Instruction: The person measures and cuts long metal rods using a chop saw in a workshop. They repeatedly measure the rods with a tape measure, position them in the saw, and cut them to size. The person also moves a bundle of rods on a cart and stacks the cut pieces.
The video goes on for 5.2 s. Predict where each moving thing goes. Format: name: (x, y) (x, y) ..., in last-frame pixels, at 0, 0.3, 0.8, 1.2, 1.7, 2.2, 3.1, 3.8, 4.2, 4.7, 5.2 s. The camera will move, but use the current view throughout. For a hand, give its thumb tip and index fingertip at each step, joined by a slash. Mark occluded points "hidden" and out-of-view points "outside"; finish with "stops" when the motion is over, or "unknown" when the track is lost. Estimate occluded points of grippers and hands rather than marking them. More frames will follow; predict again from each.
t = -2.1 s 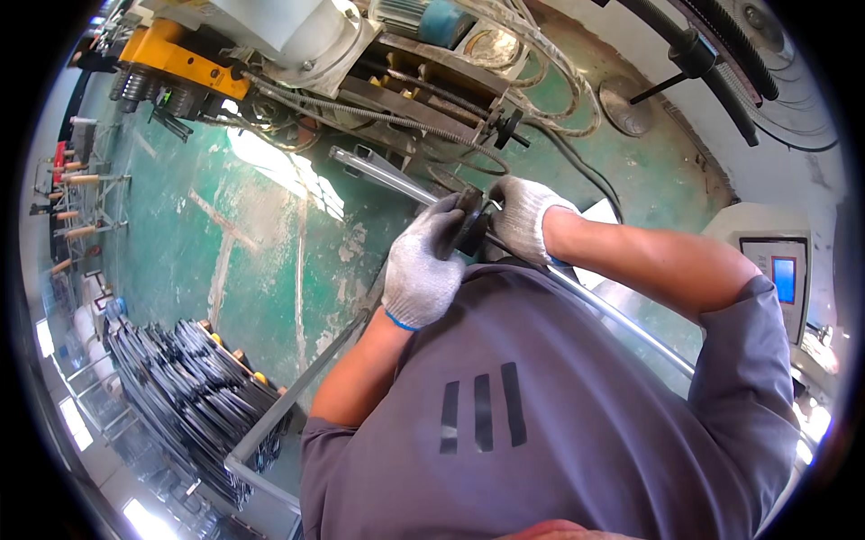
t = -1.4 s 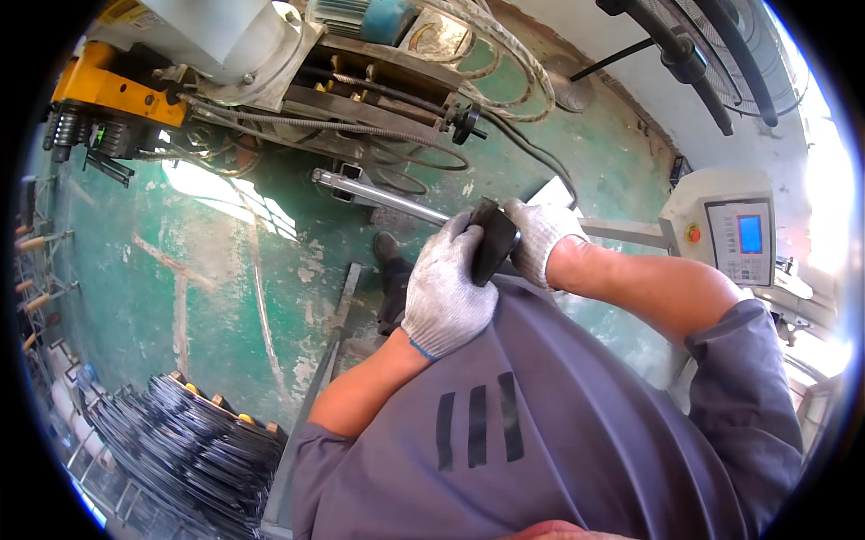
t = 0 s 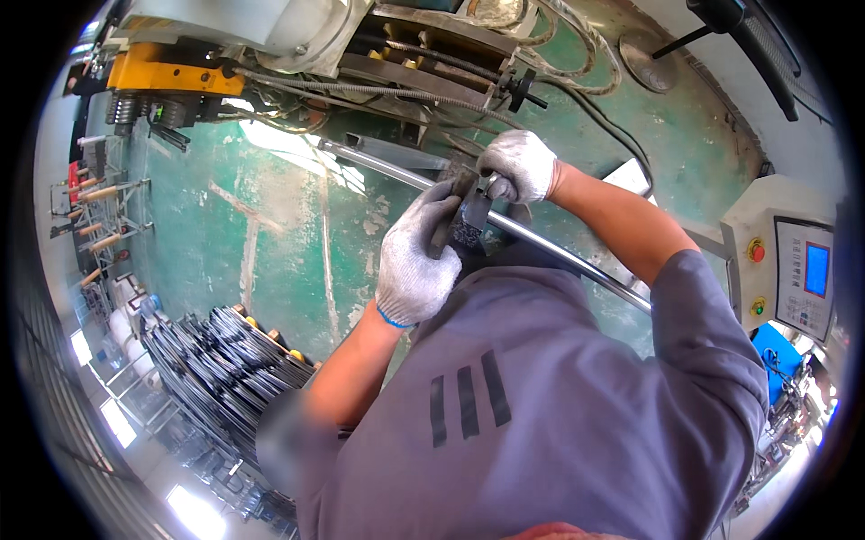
black metal stop block: (464, 213) (465, 211) (465, 209) (461, 208) (460, 208) (460, 211) (443, 205) (447, 207) (439, 207) stops
silver hex key: (491, 182) (488, 180) (482, 185) (477, 184) (476, 182) (476, 182) (455, 170) (473, 159) (467, 156) hidden hidden
left hand: (442, 245)/(456, 205) (443, 241)/(456, 203) (445, 245)/(453, 203) (442, 242)/(452, 200) (437, 240)/(451, 200) (437, 242)/(450, 202) (437, 228)/(440, 193) (438, 236)/(446, 198) (432, 231)/(438, 191) (434, 227)/(441, 191) (424, 227)/(436, 185)
right hand: (485, 187)/(485, 171) (486, 166)/(490, 170) (474, 158)/(480, 171) (469, 156)/(475, 168) (468, 154)/(481, 166) (471, 178)/(466, 163) (451, 156)/(452, 150) (452, 175)/(462, 166) (445, 172)/(462, 168) (458, 174)/(465, 172) (456, 175)/(464, 169)

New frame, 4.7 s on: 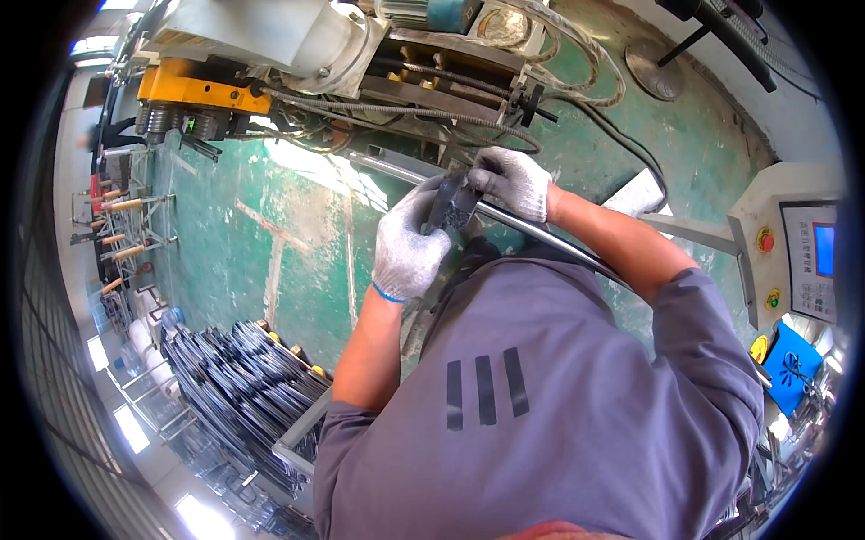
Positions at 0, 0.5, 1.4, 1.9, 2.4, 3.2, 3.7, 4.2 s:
black metal stop block: (451, 201) (448, 201) (446, 200) (432, 210) stops
silver hex key: hidden hidden (496, 179) (518, 183) (403, 227) hidden hidden hidden
black and green tape measure: (191, 123) (191, 123) (191, 123) (191, 123) (191, 123) (198, 122) (184, 157) (190, 175)
left hand: (447, 226)/(453, 193) (438, 225)/(448, 188) (459, 214)/(459, 196) (417, 246)/(422, 212) (329, 210)/(335, 200) (184, 190)/(171, 179) (185, 166)/(189, 137) (189, 183)/(199, 156)
right hand: (470, 180)/(477, 179) (468, 182)/(476, 177) (507, 206)/(508, 182) (539, 215)/(540, 194) (361, 102)/(355, 74) (202, 133)/(199, 106) (188, 168)/(189, 150) (186, 185)/(199, 167)

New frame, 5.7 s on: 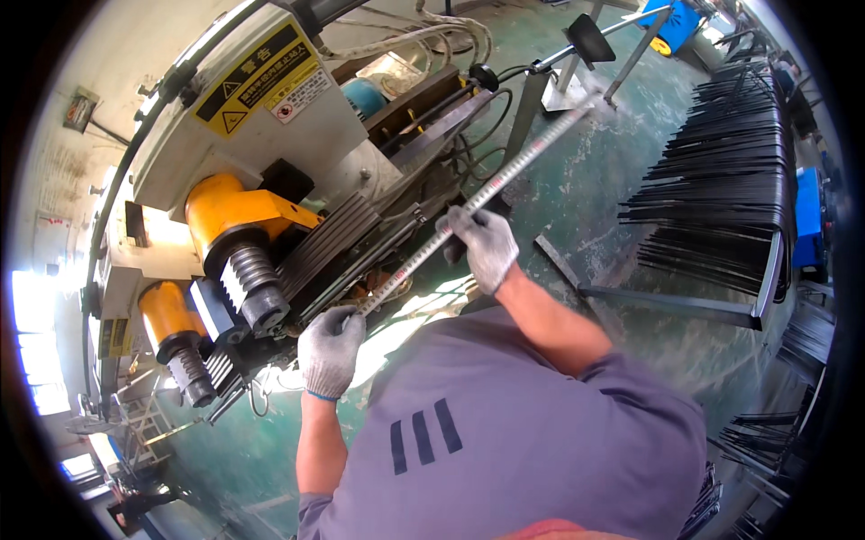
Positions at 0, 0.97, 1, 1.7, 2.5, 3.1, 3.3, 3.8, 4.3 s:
black and green tape measure: (346, 321) (289, 322) (288, 323) (294, 317) (294, 317) (338, 303) (328, 258) (323, 245) (319, 241)
left hand: (357, 319)/(353, 314) (297, 315)/(285, 318) (298, 315)/(286, 318) (297, 306)/(291, 318) (296, 305)/(293, 318) (345, 291)/(323, 286) (345, 246)/(323, 242) (344, 235)/(316, 221) (497, 149)/(479, 139)
right hand: (455, 206)/(443, 227) (518, 103)/(517, 115) (517, 102)/(516, 115) (521, 99)/(515, 111) (523, 98)/(514, 108) (458, 145)/(448, 161) (398, 216)/(403, 230) (516, 278)/(515, 291) (606, 144)/(600, 149)

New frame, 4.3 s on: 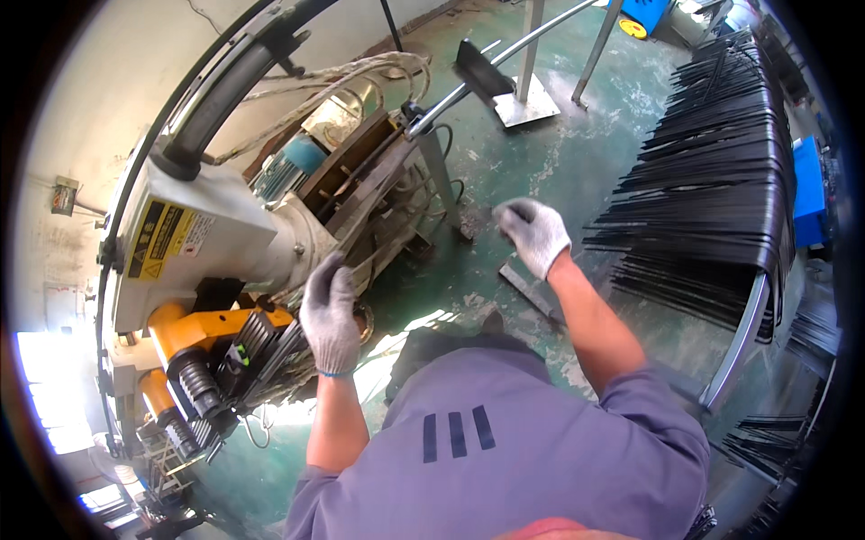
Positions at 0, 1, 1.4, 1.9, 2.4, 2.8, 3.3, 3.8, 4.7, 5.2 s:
black metal stop block: (481, 73) (475, 72) (475, 79) (468, 76) (468, 75) (472, 73) (471, 71) (464, 71) (475, 70) (475, 68)
silver hex key: (491, 46) (474, 77) hidden hidden hidden hidden hidden hidden hidden hidden
left hand: (341, 274)/(332, 258) (495, 78)/(454, 77) (488, 91)/(458, 84) (479, 83)/(458, 83) stops
right hand: (501, 213)/(499, 216) (462, 82)/(462, 85) (460, 88)/(464, 93) (462, 97)/(461, 102) (459, 99)/(465, 105) (459, 103)/(462, 107) (461, 100)/(460, 105) (462, 101)/(461, 108) (460, 96)/(459, 102) (462, 88)/(464, 96)

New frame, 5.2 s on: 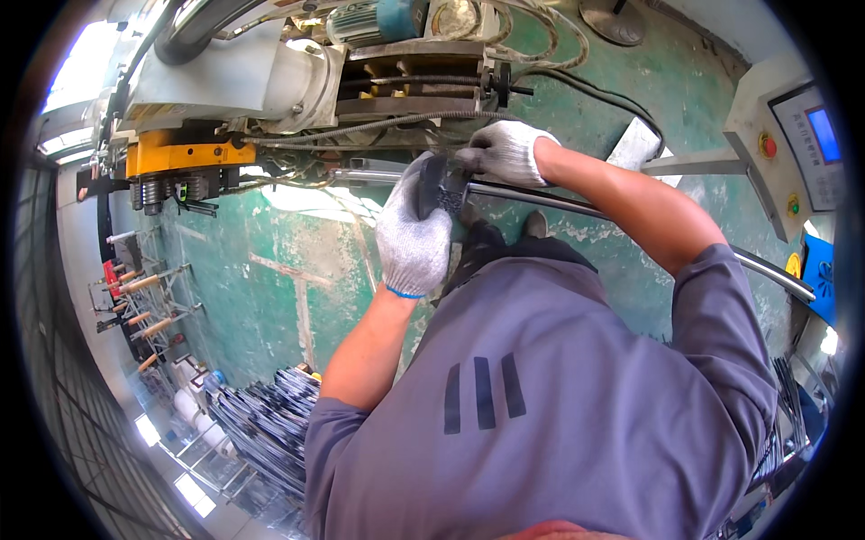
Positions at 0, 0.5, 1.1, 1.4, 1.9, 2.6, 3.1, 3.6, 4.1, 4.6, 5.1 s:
black metal stop block: (442, 188) (445, 184) (430, 204) stops
silver hex key: hidden (484, 150) (477, 184) (477, 184) hidden hidden hidden hidden hidden hidden hidden
black and green tape measure: (181, 192) (181, 192) (181, 192) (181, 192) (180, 191) (189, 225) (191, 230) (196, 241) (192, 249) (193, 236) (189, 234)
left hand: (446, 197)/(438, 165) (444, 197)/(445, 162) (361, 233)/(355, 215) (299, 245)/(296, 229) (204, 268)/(187, 258) (189, 225)/(196, 200) (191, 238)/(199, 223) (198, 250)/(207, 237) (206, 253)/(219, 240) (201, 240)/(209, 226) (197, 233)/(204, 230)
right hand: (461, 162)/(476, 159) (510, 171)/(511, 165) (530, 153)/(530, 119) (268, 247)/(243, 226) (194, 199)/(177, 178) (190, 241)/(189, 215) (196, 245)/(200, 231) (200, 247)/(205, 245) (218, 273)/(224, 262) (210, 253)/(218, 244) (272, 276)/(278, 260)

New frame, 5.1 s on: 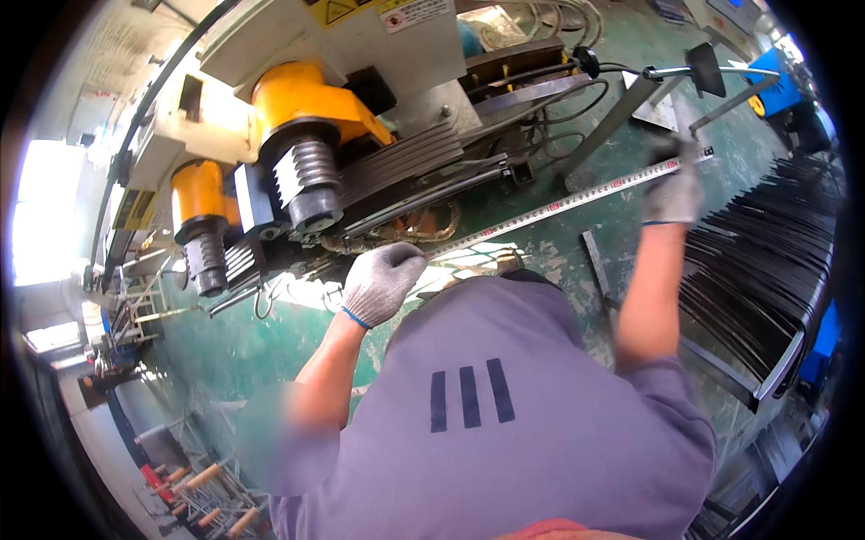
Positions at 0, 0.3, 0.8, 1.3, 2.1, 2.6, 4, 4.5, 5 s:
black and green tape measure: (409, 262) (406, 240) (342, 235) (329, 230) (333, 229) (333, 227) (375, 229) (400, 152) (418, 167)
left hand: (417, 262)/(416, 262) (412, 240)/(411, 240) (353, 228)/(343, 234) (346, 222)/(333, 231) (344, 217)/(331, 226) (343, 217)/(330, 227) (403, 218)/(376, 215) (428, 146)/(400, 141) (495, 125)/(480, 107)
right hand: (684, 146)/(664, 145) (533, 174)/(516, 187) (622, 100)/(612, 118) (631, 94)/(623, 106) (633, 93)/(620, 98) (635, 94)/(621, 99) (512, 154)/(510, 175) (529, 263)/(527, 276) (630, 228)/(622, 233)

